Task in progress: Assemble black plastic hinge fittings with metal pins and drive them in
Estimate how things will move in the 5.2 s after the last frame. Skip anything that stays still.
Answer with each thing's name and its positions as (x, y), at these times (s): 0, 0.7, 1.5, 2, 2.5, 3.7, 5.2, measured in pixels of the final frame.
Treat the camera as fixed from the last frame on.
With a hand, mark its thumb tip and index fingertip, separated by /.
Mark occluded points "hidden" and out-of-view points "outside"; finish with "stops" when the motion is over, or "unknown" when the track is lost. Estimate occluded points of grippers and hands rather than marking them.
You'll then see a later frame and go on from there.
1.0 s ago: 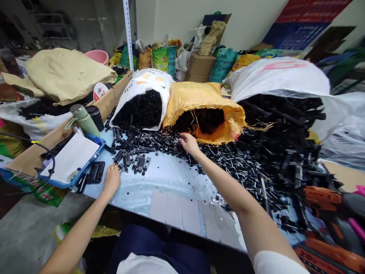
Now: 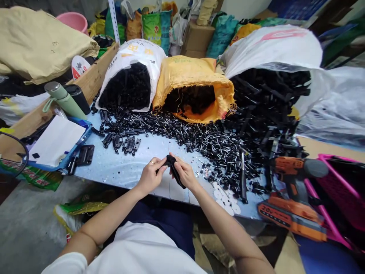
black plastic hinge channel: (176, 171) (171, 175) (164, 175) (159, 175) (155, 176) (164, 178) (167, 174)
short black hinge link: (162, 165) hidden hidden (155, 188) (155, 188) (155, 188) (158, 183)
long black hinge arm: hidden hidden (197, 166) (176, 191) (176, 183) (185, 190) (185, 178)
left hand: (165, 166)/(168, 157) (165, 176)/(174, 169) (182, 161)/(179, 154) (171, 180)/(173, 175) (171, 186)/(170, 175) (144, 160)/(145, 164) (153, 169)/(153, 165)
right hand: (174, 163)/(168, 153) (213, 143)/(214, 138) (210, 175)/(207, 171) (181, 194)/(185, 191) (179, 186)/(184, 183) (199, 142)/(201, 144) (182, 171)/(184, 172)

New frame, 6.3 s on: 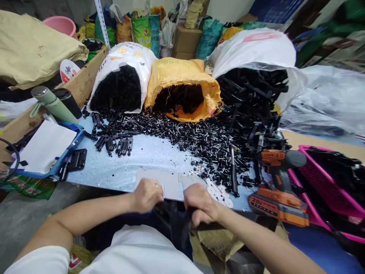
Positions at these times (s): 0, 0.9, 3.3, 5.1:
black plastic hinge channel: (170, 209) (153, 147) stops
long black hinge arm: (182, 213) (155, 143) stops
left hand: (162, 193)/(159, 197) (142, 127)/(138, 121) (184, 156)/(222, 168) (184, 187)/(186, 179)
right hand: (190, 220)/(188, 209) (165, 103)/(164, 103) outside/(280, 161) unknown

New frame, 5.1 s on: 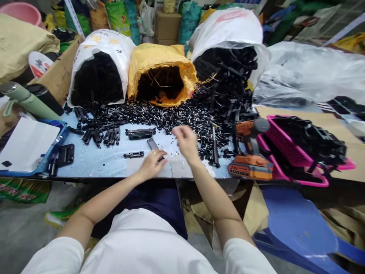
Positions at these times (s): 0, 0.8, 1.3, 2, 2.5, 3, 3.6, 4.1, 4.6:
black plastic hinge channel: (155, 148) (153, 150) (150, 143) (155, 155) (152, 154) (153, 152) (147, 153) stops
short black hinge link: (133, 155) (141, 147) (143, 143) (141, 156) (140, 164) stops
left hand: (168, 162)/(170, 156) (143, 148)/(145, 141) (144, 145)/(146, 136) (149, 153)/(157, 151) (144, 154)/(152, 150) (147, 155)/(152, 150) (155, 138)/(158, 135) (162, 134)/(164, 132) (165, 137)/(165, 136)

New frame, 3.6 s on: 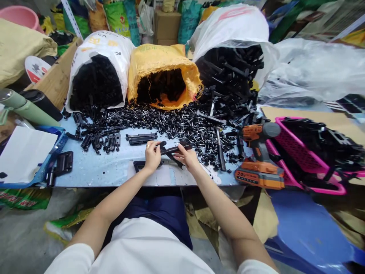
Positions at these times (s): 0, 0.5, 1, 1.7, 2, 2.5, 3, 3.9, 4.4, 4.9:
long black hinge arm: (174, 148) (171, 150) (171, 156) (185, 158) (175, 162) (173, 166) (172, 157) (169, 159) (173, 161) (179, 165)
long black hinge arm: (175, 159) hidden hidden (169, 152) stops
left hand: (157, 146)/(160, 143) (164, 142)/(166, 139) (168, 145)/(167, 144) (166, 143)/(164, 142) (176, 154)/(173, 158) (169, 168)/(168, 169) (152, 156)/(152, 158) (170, 157)/(155, 141) (176, 160)/(162, 143) (177, 161)/(164, 143)
right hand: (178, 146)/(179, 150) (176, 154)/(176, 148) (179, 160)/(175, 154) (194, 160)/(190, 153) (186, 164)/(180, 158) (180, 167)/(174, 159) (190, 161)/(186, 154) (175, 163)/(172, 158) (178, 165)/(176, 164) (180, 169)/(175, 161)

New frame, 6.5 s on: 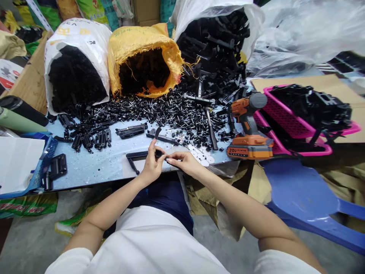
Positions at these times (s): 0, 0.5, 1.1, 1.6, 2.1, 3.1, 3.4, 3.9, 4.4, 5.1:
long black hinge arm: (167, 157) (162, 162) (184, 137) (180, 134) (175, 139) (163, 153) (165, 153) (170, 157) (172, 155) (183, 162)
left hand: (165, 156)/(157, 138) (159, 159)/(150, 143) (48, 194)/(52, 199) unknown
right hand: (167, 160)/(167, 160) (163, 165)/(163, 165) (182, 136)/(184, 135) (180, 137)/(183, 136) unknown

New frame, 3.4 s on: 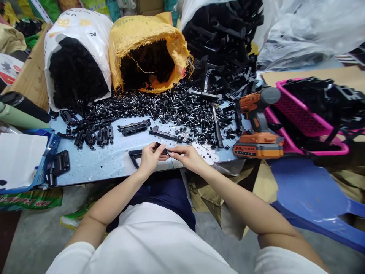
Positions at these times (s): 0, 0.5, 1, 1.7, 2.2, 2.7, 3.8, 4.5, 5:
long black hinge arm: (169, 151) (173, 155) (176, 153) (187, 161) (188, 162) (207, 148) hidden hidden hidden
long black hinge arm: (165, 135) (165, 135) (165, 135) (165, 135) (165, 135) (165, 135) (165, 135) (165, 135) (164, 157)
left hand: (167, 143)/(163, 148) (174, 148)/(170, 152) (175, 145)/(172, 152) (177, 160)/(181, 158) (178, 161)/(182, 160) (180, 151)/(178, 136) (132, 145)/(134, 139) (151, 153)/(153, 148) (160, 163)/(155, 148)
right hand: (170, 154)/(166, 150) (173, 156)/(172, 155) (178, 156)/(175, 154) (192, 166)/(192, 160) (191, 168)/(192, 161) (211, 153)/(213, 144) (204, 95)/(203, 89) (165, 141)/(165, 138) (163, 158)/(167, 155)

